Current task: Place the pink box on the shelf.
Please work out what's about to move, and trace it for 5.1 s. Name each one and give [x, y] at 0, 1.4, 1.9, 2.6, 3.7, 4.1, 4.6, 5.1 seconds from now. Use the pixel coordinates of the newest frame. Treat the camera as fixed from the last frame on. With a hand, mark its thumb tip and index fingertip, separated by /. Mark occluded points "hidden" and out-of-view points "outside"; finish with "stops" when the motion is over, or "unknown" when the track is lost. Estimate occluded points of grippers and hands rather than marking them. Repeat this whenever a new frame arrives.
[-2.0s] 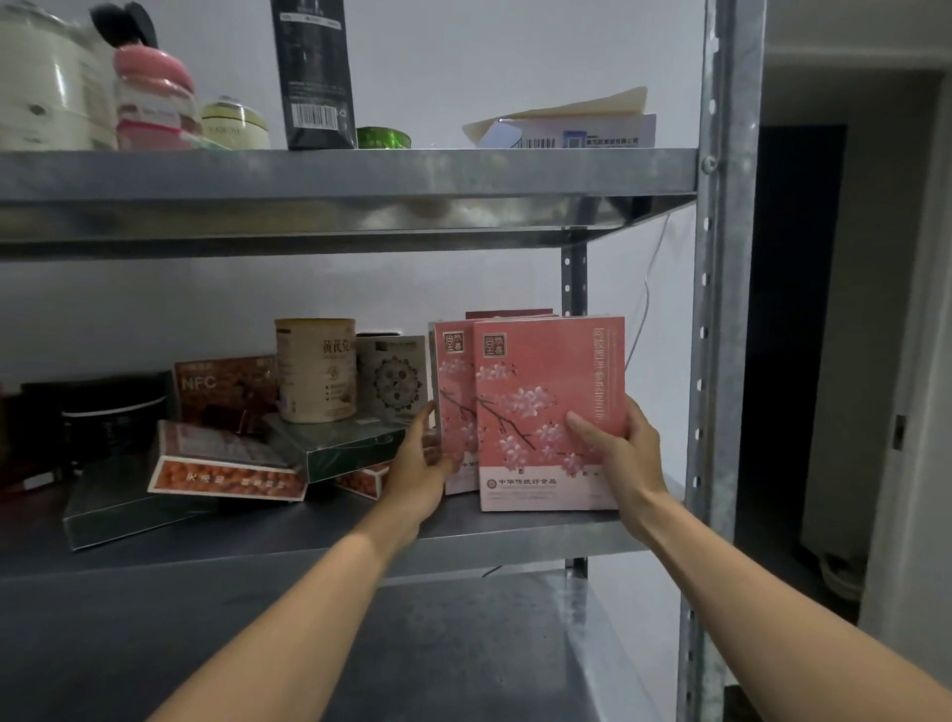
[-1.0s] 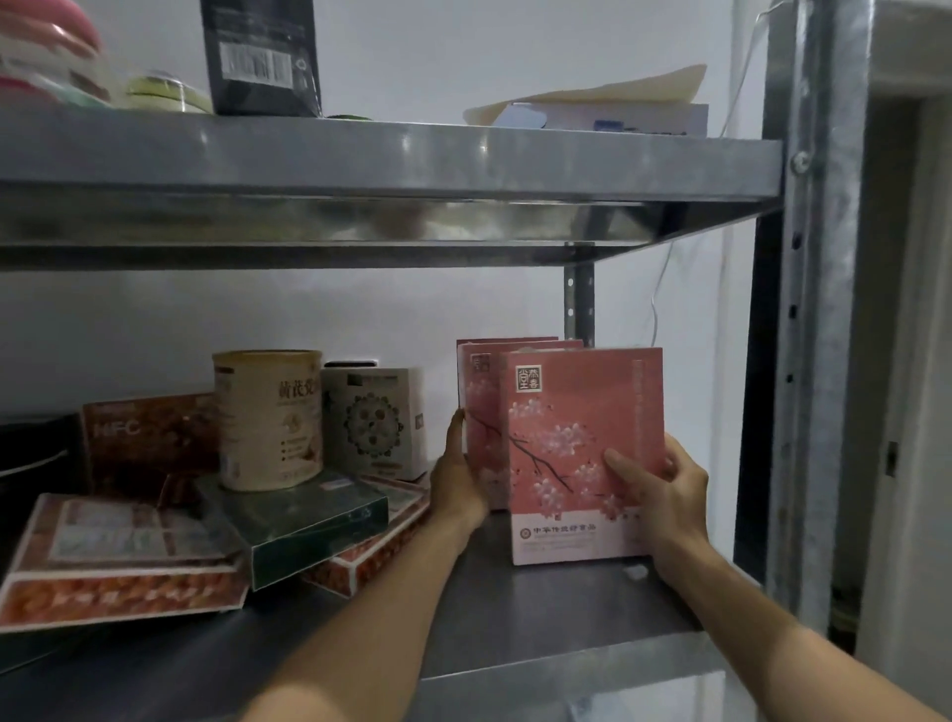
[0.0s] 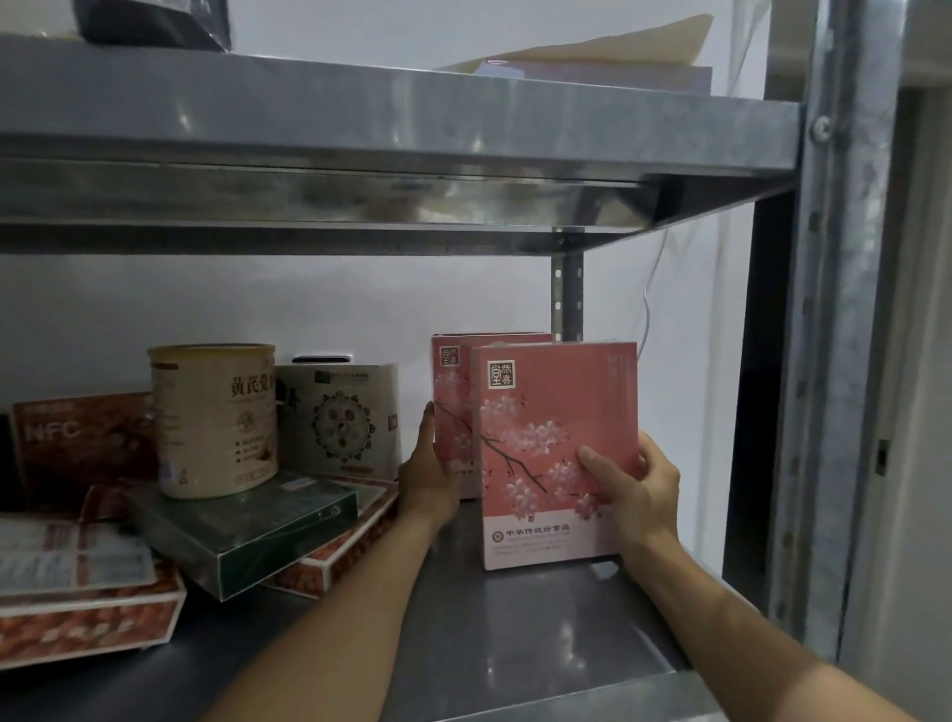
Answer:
pink blossom box: [559, 454] [503, 427] [501, 424] stops
pair of pink blossom boxes: [457, 411] [491, 336] stops
left hand: [456, 457]/[432, 400] [495, 483]/[460, 422] [489, 473]/[452, 419] [505, 477]/[446, 416] [491, 426]/[471, 409] [499, 425]/[476, 410] [481, 424]/[474, 413] [480, 426]/[471, 421]
right hand: [582, 450]/[593, 433] [522, 479]/[538, 408] [513, 472]/[543, 418] [528, 467]/[536, 418] [545, 398]/[524, 406] [542, 398]/[520, 405] [530, 400]/[520, 404] [538, 406]/[533, 423]

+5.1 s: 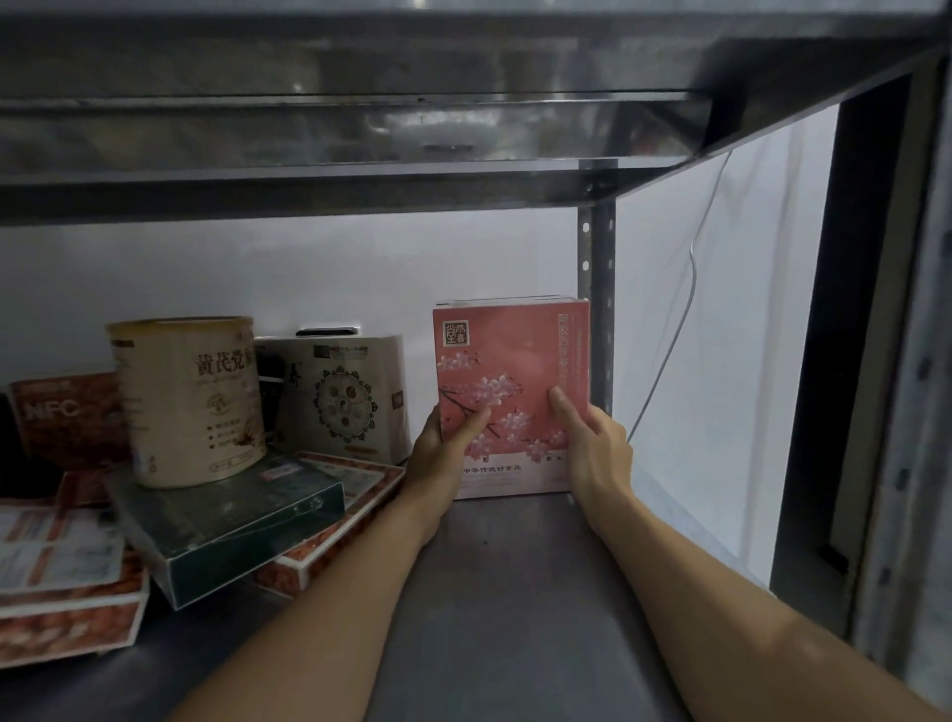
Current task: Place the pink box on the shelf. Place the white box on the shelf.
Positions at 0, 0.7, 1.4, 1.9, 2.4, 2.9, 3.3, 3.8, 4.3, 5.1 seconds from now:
pink blossom box: [513, 399] [523, 432] hidden hidden hidden hidden hidden hidden hidden hidden
left hand: [488, 406]/[479, 400] [347, 550]/[347, 527] unknown
right hand: [556, 384]/[553, 402] [402, 541]/[428, 469] unknown

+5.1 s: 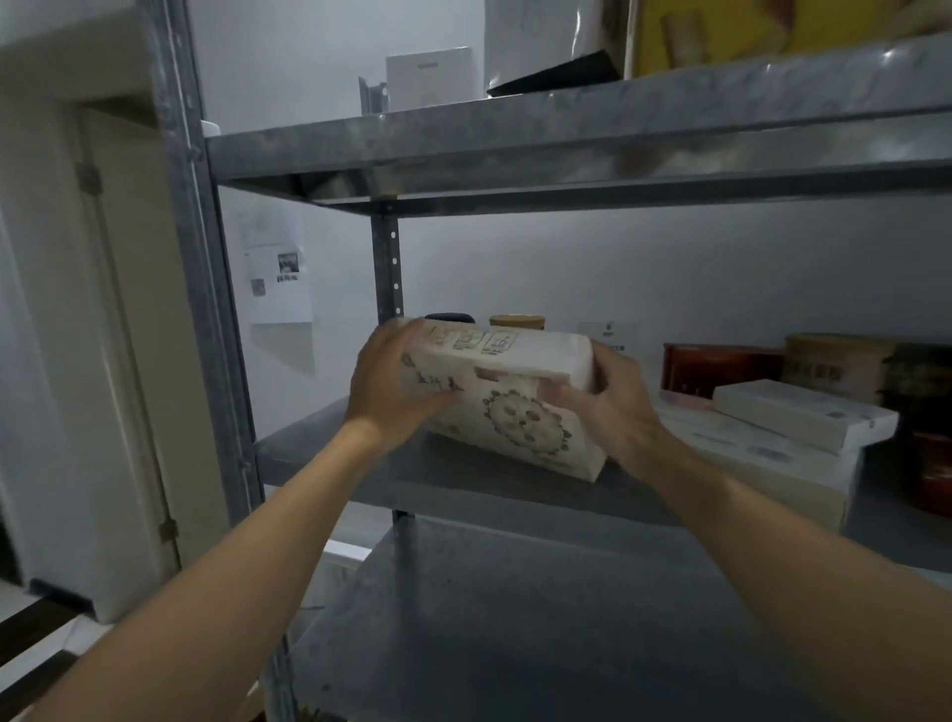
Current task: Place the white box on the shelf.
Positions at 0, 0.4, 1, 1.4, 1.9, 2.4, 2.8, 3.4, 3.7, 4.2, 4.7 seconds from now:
large white box with wheel design: [503, 399] [495, 408] [487, 395] [468, 394] [426, 397] [410, 395] [416, 397] [436, 410] [457, 435] [512, 504] outside
large white box with wheel design: [759, 464] [759, 464] [723, 457] [720, 458] [675, 455] [649, 457] [655, 463] [662, 474] [720, 506] [940, 596] hidden
slim white box: [805, 412] [805, 412] [805, 412] [829, 410] [812, 423] [812, 449] stops
left hand: [465, 388]/[426, 322] [446, 399]/[423, 367] [438, 386]/[412, 364] [423, 391]/[396, 367] [380, 391]/[353, 374] [365, 391]/[330, 371] [377, 396]/[331, 368] [402, 429]/[308, 370] [432, 449]/[363, 432] [481, 521]/[390, 489] outside
right hand: [536, 392]/[545, 349] [569, 359]/[571, 347] [627, 458]/[647, 405] [669, 421]/[703, 399] [625, 423]/[655, 408] [598, 424]/[632, 410] [592, 437]/[624, 444] [657, 543]/[638, 451] [670, 589]/[665, 498] [872, 668]/outside unknown

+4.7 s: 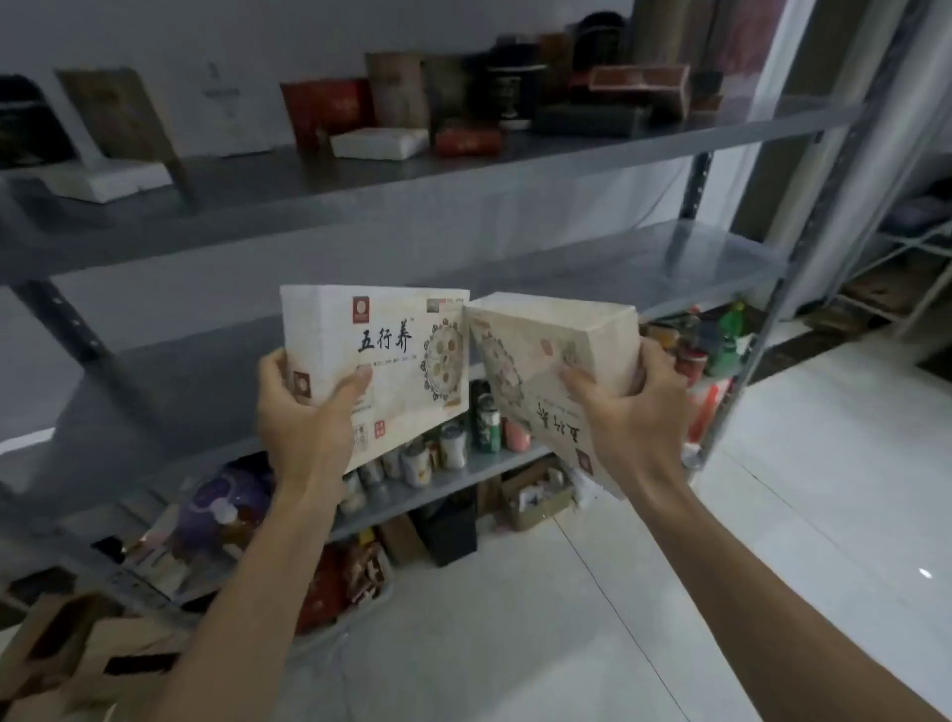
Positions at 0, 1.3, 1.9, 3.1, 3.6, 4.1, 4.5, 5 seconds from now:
large white box with wheel design: [384, 369] [704, 424] [768, 293] [775, 142] [800, 47] outside outside outside
large white box with wheel design: [553, 384] [854, 478] [896, 348] [839, 155] [832, 94] [826, 80] [775, 77] [759, 88]
left hand: [369, 364]/[310, 343] [696, 426]/[670, 403] [757, 293]/[734, 279] [784, 120]/[763, 118] [829, 23]/[784, 31] [832, 11]/[795, 19] outside/[755, 15] [786, 20]/outside
right hand: [558, 361]/[602, 344] [884, 460]/[908, 452] [936, 325]/[951, 316] outside/[924, 89] outside/[920, 22] [929, 18]/[918, 6] [873, 9]/[838, 14] [840, 11]/[819, 28]

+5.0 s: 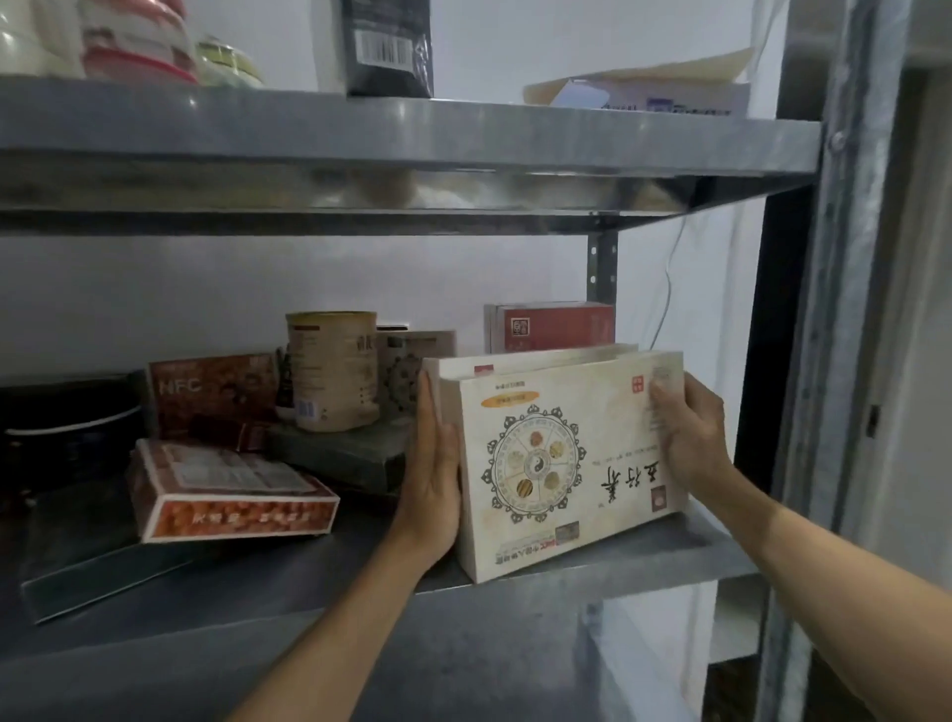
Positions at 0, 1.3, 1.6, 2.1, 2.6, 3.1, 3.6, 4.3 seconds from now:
large white box with wheel design: [513, 365] [484, 423] stops
large white box with wheel design: [573, 463] [589, 428] stops
beige can with yellow lid: [333, 371] [333, 371] [333, 371] [333, 371] [321, 371] [303, 378] [150, 404] [4, 424]
orange and white flat box: [231, 490] [231, 490] [231, 490] [231, 490] [178, 508] [106, 519] outside outside
left hand: [453, 416]/[423, 363] [441, 454]/[443, 436] [331, 468]/[328, 448] [240, 477]/[232, 438] [171, 550]/[200, 481] [84, 551]/[127, 493] outside/[27, 499] outside
right hand: [652, 377]/[636, 393] [555, 469]/[563, 457] [429, 504]/[440, 471] [322, 418]/[362, 379] [305, 358]/[332, 357] [253, 363]/[322, 354] [90, 392]/[190, 362] outside/[73, 397]

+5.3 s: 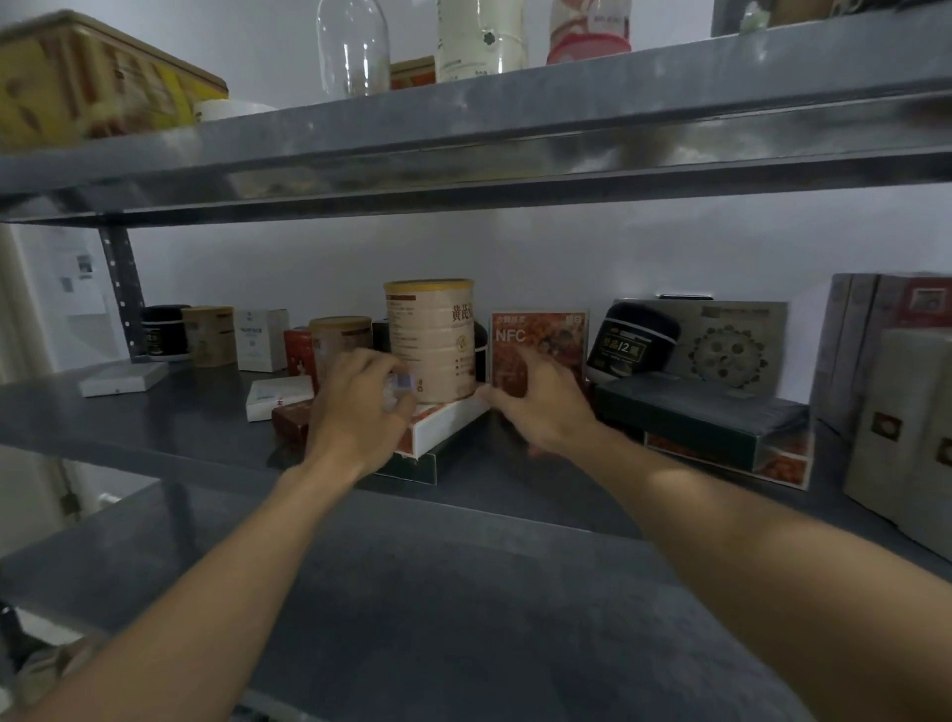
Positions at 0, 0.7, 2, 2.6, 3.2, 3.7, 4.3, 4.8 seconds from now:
dark green flat box: [699, 415] [692, 413] [600, 429] [583, 427] [543, 433] [520, 428] [512, 437] [516, 439]
orange and white flat box: [744, 459] [744, 459] [649, 485] [602, 487] [537, 481] [522, 481] stops
left hand: [411, 386]/[404, 366] [655, 402]/[610, 389] [559, 405]/[557, 391] [561, 409]/[554, 395] [551, 402]/[568, 391] [566, 393]/[563, 385] [583, 386]/[569, 369] [580, 384]/[567, 381]
right hand: [476, 386]/[503, 357] [742, 383]/[768, 396] [668, 404]/[680, 442] [624, 405]/[608, 428] [579, 400]/[560, 409] [626, 390]/[607, 406] [614, 358]/[669, 362] [591, 365]/[641, 342]

